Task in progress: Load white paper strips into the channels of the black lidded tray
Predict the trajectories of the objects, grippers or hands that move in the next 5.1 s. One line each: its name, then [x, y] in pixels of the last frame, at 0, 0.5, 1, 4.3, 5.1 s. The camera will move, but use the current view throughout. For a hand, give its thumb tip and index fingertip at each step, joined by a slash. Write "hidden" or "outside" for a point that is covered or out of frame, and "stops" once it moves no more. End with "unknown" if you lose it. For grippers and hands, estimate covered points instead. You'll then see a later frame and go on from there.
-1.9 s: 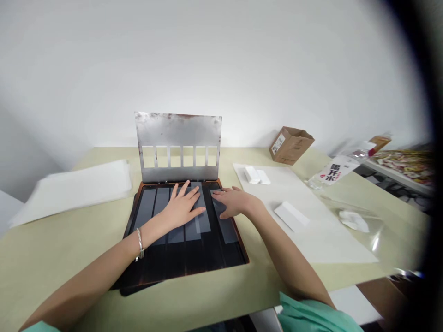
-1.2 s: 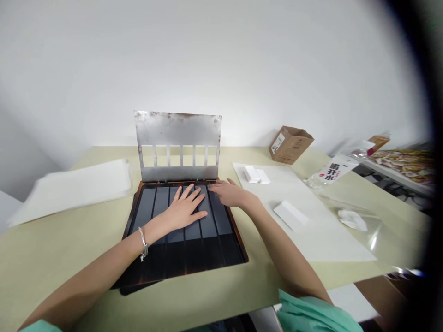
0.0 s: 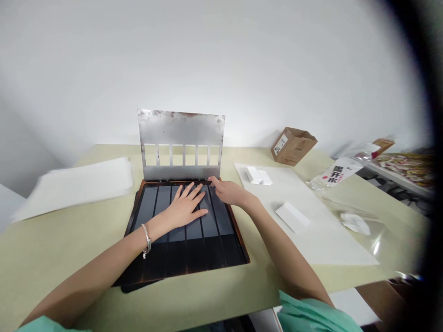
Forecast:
right hand: [213, 195]/[211, 187] [214, 192]/[212, 183] [222, 185]/[224, 177] [271, 211]/[265, 196] [305, 227]/[274, 212]

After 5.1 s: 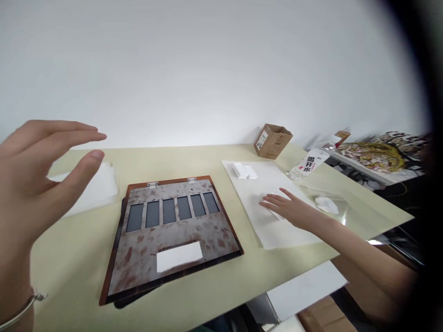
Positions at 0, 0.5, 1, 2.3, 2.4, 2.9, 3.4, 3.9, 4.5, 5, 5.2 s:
white paper strip: [274, 207] [225, 211] [135, 218] stops
white paper strip: hidden hidden hidden hidden hidden hidden [276, 209] [274, 206] [156, 215] stops
right hand: [288, 214]/[261, 204] [233, 225]/[223, 200] [138, 235]/[134, 213] [140, 235]/[135, 214] [140, 234]/[135, 213] [239, 194]/[230, 182] [278, 218]/[267, 200] [277, 210]/[263, 195] [160, 232]/[155, 208] [156, 227]/[154, 211] [155, 227]/[155, 210]

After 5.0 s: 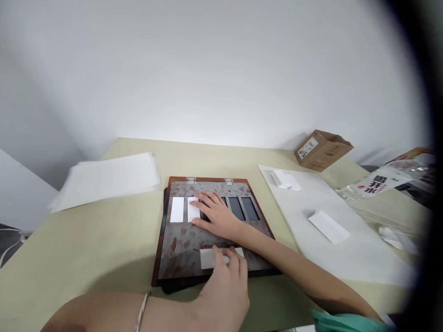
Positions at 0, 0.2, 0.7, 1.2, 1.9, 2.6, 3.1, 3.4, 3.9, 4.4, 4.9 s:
white paper strip: hidden hidden hidden hidden [323, 228] [319, 227] [321, 226] [287, 212] [210, 209] stops
left hand: [243, 279]/[242, 260] [241, 278]/[242, 258] [241, 276]/[241, 259] [241, 277]/[241, 260] [229, 267]/[240, 255] [241, 275]/[243, 256] [242, 275]/[244, 256] [245, 278]/[245, 256] [241, 274]/[245, 258] [246, 279]/[245, 259] [229, 270]/[234, 263]
right hand: [194, 222]/[192, 205] [192, 221]/[192, 204] [198, 227]/[193, 207] [202, 227]/[193, 208] [322, 237]/[310, 215] [322, 238]/[307, 216] [321, 238]/[308, 217] [286, 226]/[277, 198] [210, 223]/[205, 200] [208, 223]/[203, 202] [222, 208]/[218, 184]

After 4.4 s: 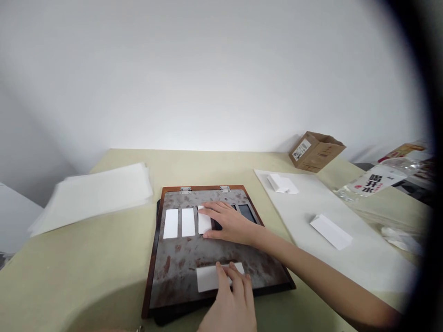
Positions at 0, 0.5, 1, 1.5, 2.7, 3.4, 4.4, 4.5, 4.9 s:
white paper strip: hidden [216, 205] [228, 220] [226, 220] [223, 219] [225, 221] [223, 215] [223, 215] [231, 220]
left hand: [249, 299]/[247, 275] [229, 291]/[234, 282] [211, 230]/[210, 215] [211, 228]/[210, 214] [208, 228]/[209, 214] [206, 229]/[205, 223] [202, 225]/[205, 216] stops
right hand: [205, 236]/[199, 213] [218, 219]/[214, 193] [224, 235]/[218, 204] [223, 236]/[215, 204] [217, 229]/[211, 208] [224, 227]/[214, 217] [217, 237]/[210, 232] [216, 237]/[210, 230] [236, 226]/[225, 214]

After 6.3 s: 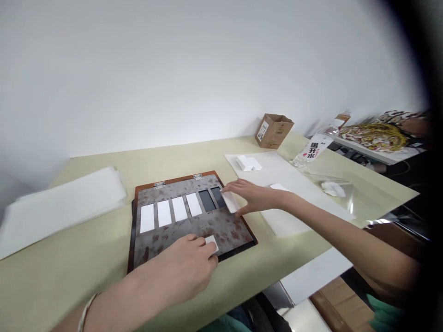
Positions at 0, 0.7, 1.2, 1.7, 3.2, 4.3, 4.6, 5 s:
white paper strip: [230, 201] [207, 200] [209, 198] [208, 197] [207, 200] [207, 200] [209, 202] [206, 199]
left hand: [210, 273]/[212, 266] [211, 273]/[213, 266] [211, 218]/[218, 208] [211, 220]/[216, 208] [210, 223]/[214, 206] [211, 226]/[214, 207] [213, 223]/[218, 204] [219, 226]/[225, 207]
right hand: [236, 214]/[224, 193] [210, 209]/[200, 194] [230, 202]/[221, 186] [229, 207]/[220, 192] [225, 205]/[215, 191] [225, 203]/[216, 190] [235, 185]/[230, 173] [240, 183]/[235, 173]

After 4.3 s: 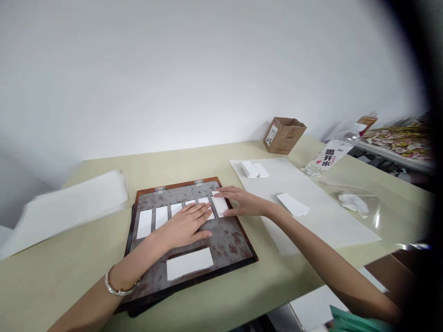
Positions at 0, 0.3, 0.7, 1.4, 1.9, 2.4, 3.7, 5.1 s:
slotted metal tray lid: [184, 235] [184, 235] [184, 235] [184, 235] [184, 235] [184, 235] [184, 235] [172, 154]
white paper strip: hidden [235, 185] [242, 184] [284, 223] [289, 234] stops
left hand: [210, 236]/[214, 216] [211, 233]/[217, 212] [217, 236]/[225, 216] [178, 278]/[192, 253] [187, 274]/[192, 250] [188, 272]/[193, 251] [191, 271]/[192, 250] [104, 266]/[91, 235]
right hand: [225, 212]/[217, 197] [236, 194]/[232, 180] [241, 192]/[237, 180] [288, 237]/[278, 211] [275, 240]/[262, 219] [208, 228]/[195, 220] [208, 233]/[194, 220] [209, 120]/[204, 108]

